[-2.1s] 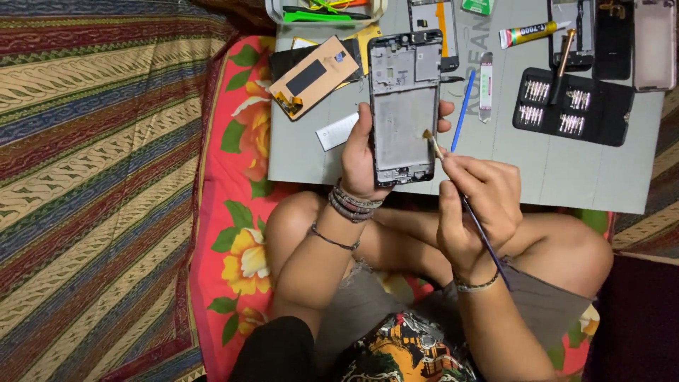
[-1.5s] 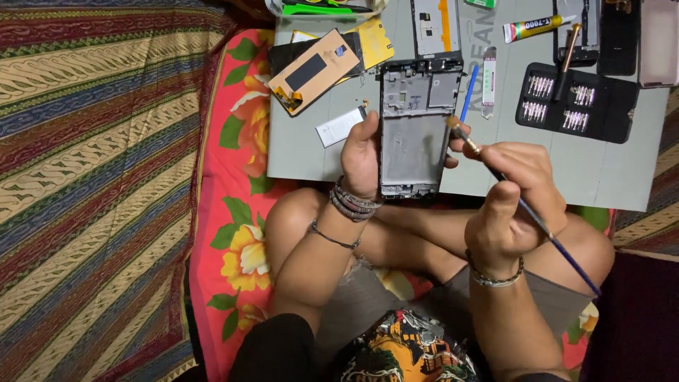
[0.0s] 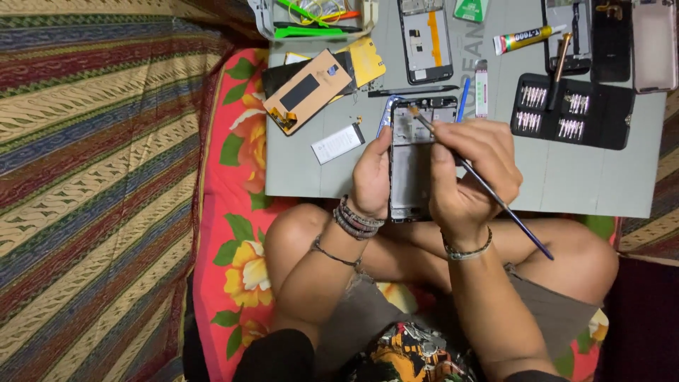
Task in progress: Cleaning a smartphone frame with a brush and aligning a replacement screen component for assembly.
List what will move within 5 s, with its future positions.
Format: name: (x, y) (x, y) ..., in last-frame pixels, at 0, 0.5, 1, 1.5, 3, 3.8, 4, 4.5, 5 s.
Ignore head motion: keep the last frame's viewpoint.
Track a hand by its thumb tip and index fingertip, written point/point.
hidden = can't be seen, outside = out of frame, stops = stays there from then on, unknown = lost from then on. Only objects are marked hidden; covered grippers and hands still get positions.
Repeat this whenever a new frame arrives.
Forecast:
black and silver phone frame: (419, 159) (418, 167) (432, 170) (423, 162) (422, 166) (426, 161) (423, 164) stops
blue-handled paintbrush: (478, 179) (474, 190) (506, 200) (511, 196) (533, 198) (514, 203) (514, 198) (514, 194) (499, 196)
left hand: (392, 130)/(428, 116) (388, 140)/(421, 128) (397, 145)/(433, 134) (392, 142)/(423, 129) (393, 143)/(436, 133) (402, 147)/(441, 125) (387, 141)/(428, 129) (387, 131)/(426, 123) (374, 135)/(410, 126)
right hand: (434, 139)/(433, 132) (426, 147)/(423, 144) (463, 159)/(458, 152) (451, 154)/(442, 154) (481, 143)/(474, 141) (471, 149)/(465, 142) (462, 145)/(458, 143) (480, 143)/(468, 136) (458, 146)/(454, 137)

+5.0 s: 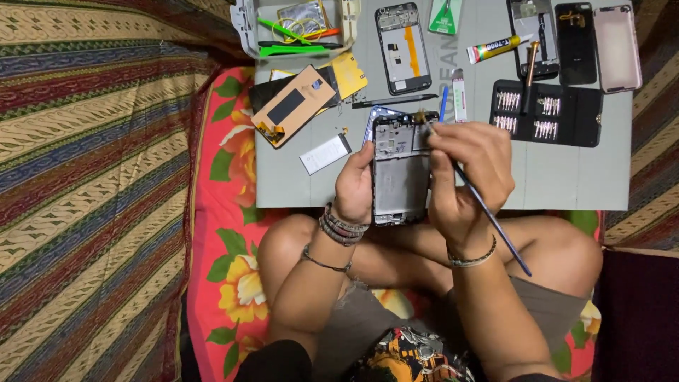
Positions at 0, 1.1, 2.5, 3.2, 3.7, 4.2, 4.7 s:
blue-handled paintbrush: (474, 193) (445, 177) (506, 135) stops
left hand: (358, 143)/(392, 133) (368, 143)/(405, 132) (389, 165)/(416, 137) stops
right hand: (433, 148)/(429, 141) (428, 139)/(425, 126) (442, 144)/(435, 128) stops

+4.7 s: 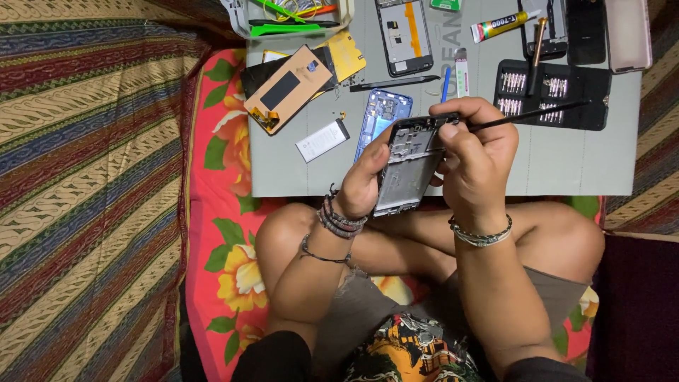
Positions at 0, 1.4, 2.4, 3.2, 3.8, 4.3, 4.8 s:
black and silver phone frame: (411, 164) (413, 169) (404, 173) (399, 176) (400, 165) (483, 198) (508, 219)
blue-handled paintbrush: (512, 119) (493, 127) (491, 150) (527, 144) (559, 165) (594, 269) (612, 299)
left hand: (391, 154)/(418, 121) (390, 151)/(431, 126) (373, 160)/(420, 139) (448, 203)/(431, 149) (364, 142)/(432, 129) (453, 176)/(493, 130) (475, 204)/(516, 153)
right hand: (445, 129)/(438, 114) (440, 134)/(439, 123) (434, 148)/(428, 128) (453, 148)/(438, 120) (524, 134)/(469, 112) (569, 217)/(557, 198) (596, 253)/(572, 235)

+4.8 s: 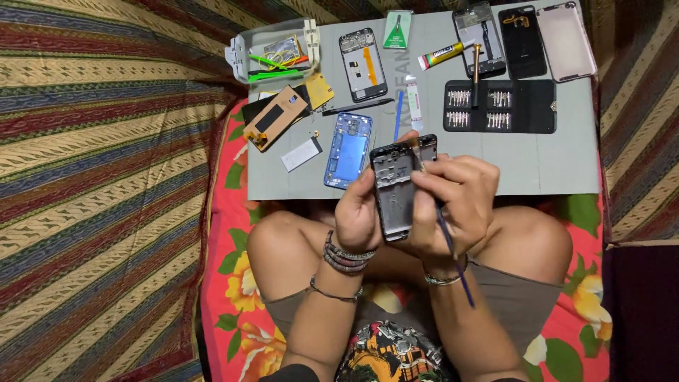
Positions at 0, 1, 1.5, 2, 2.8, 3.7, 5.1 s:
black and silver phone frame: (405, 188) (401, 199) (401, 201) (395, 211) (401, 221) stops
blue-handled paintbrush: (443, 226) (473, 238) (510, 241) (492, 218) (468, 167) (471, 170) (463, 173)
left hand: (372, 174)/(408, 135) (363, 161)/(403, 136) (360, 169)/(412, 138) (356, 174)/(409, 147) (378, 196)/(421, 170) (381, 196)/(427, 173) (381, 200)/(425, 176)
right hand: (420, 187)/(414, 179) (428, 197)/(436, 175) (471, 201)/(456, 189) (444, 177)/(436, 165) (429, 176)/(423, 176) (438, 185)/(434, 189) (429, 182)/(431, 187)

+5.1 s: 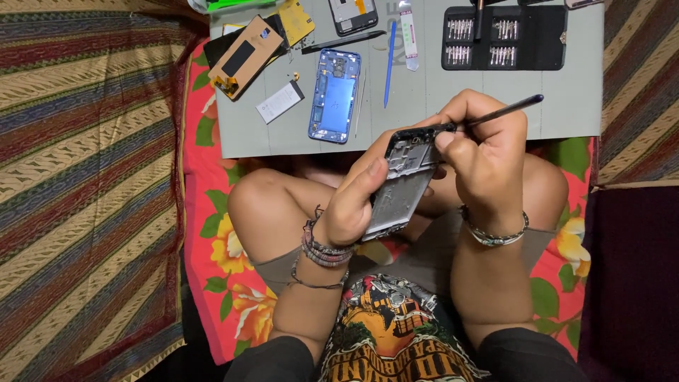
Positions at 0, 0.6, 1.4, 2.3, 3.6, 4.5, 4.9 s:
black and silver phone frame: (405, 183) (402, 183) (394, 178) (399, 189) (398, 193) (397, 195) (402, 199)
blue-handled paintbrush: (481, 120) (482, 119) (478, 205) (477, 195) (441, 212) (440, 207) (517, 200)
left hand: (386, 155)/(434, 125) (380, 155)/(426, 127) (357, 147)/(404, 117) (361, 148)/(415, 127) (366, 178)/(414, 135) (367, 175)/(413, 138) (364, 157)/(421, 153)
right hand: (440, 132)/(440, 138) (442, 137)/(441, 141) (442, 157)/(433, 145) (446, 140)/(454, 135) (427, 158)/(428, 153) (430, 158)/(436, 154) (451, 156)/(474, 135)

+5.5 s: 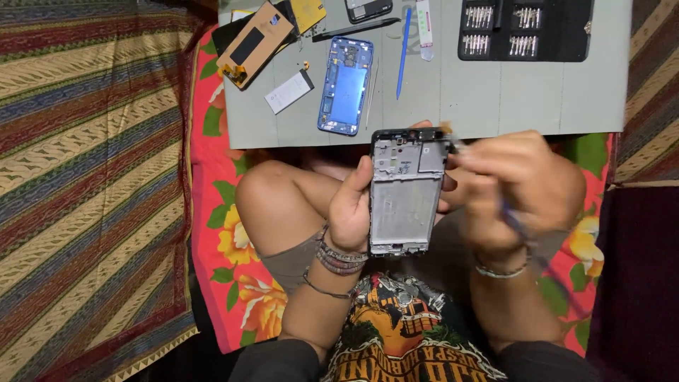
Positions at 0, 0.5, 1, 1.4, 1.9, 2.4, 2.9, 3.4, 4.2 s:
black and silver phone frame: (406, 191) (397, 187) (400, 175) (405, 181) (406, 177) (406, 179) (410, 188) (410, 189) (402, 181)
blue-handled paintbrush: (512, 221) (520, 217) (493, 199) (509, 210) (504, 186) (509, 170) (488, 152) (494, 153) (491, 207)
left hand: (366, 156)/(422, 137) (357, 146)/(413, 119) (359, 145)/(408, 131) (364, 154)/(410, 145) (369, 151)/(418, 144) (371, 145)/(427, 136) (386, 152)/(429, 154) (385, 154)/(432, 158) (370, 152)/(401, 150)
right hand: (481, 177)/(462, 165) (476, 172)/(463, 159) (449, 159)/(440, 140) (467, 161)/(452, 151) (455, 137)/(442, 139) (487, 141)/(466, 117) (426, 120)/(432, 137) (442, 115)/(446, 132) (425, 177)/(412, 174)

